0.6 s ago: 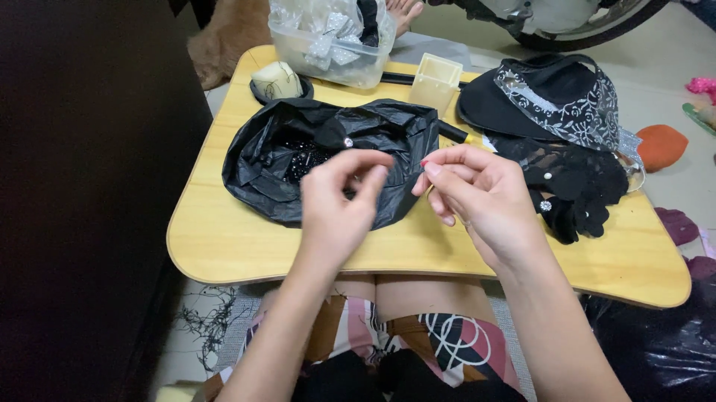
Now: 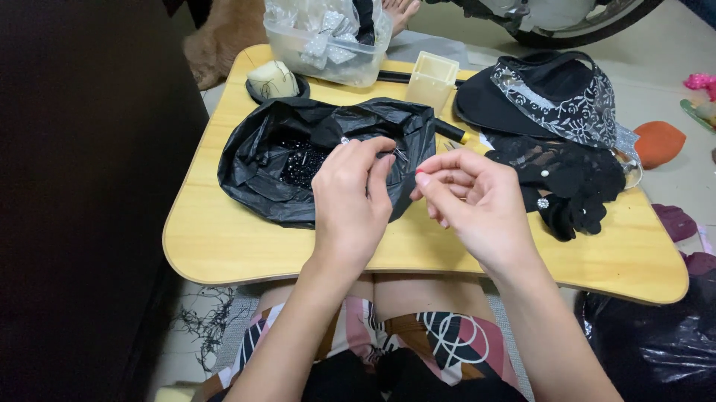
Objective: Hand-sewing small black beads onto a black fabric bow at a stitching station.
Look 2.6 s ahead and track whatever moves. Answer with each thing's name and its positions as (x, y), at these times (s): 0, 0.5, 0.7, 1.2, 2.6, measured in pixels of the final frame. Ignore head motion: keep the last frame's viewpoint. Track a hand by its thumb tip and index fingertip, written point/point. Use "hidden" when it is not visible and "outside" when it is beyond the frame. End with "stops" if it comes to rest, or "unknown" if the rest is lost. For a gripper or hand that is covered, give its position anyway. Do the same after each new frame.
small red needle threader with a pale loop: (421, 173) (424, 204) (436, 210) (449, 203) hidden
left hand: (385, 150)/(396, 147) (394, 162)/(412, 160) (394, 164)/(409, 159) (408, 173)/(423, 168) (367, 151)/(371, 152)
right hand: (423, 178)/(419, 168) (415, 169)/(406, 166) (417, 173)/(409, 174) (447, 156)/(441, 153) (379, 167)/(379, 165)

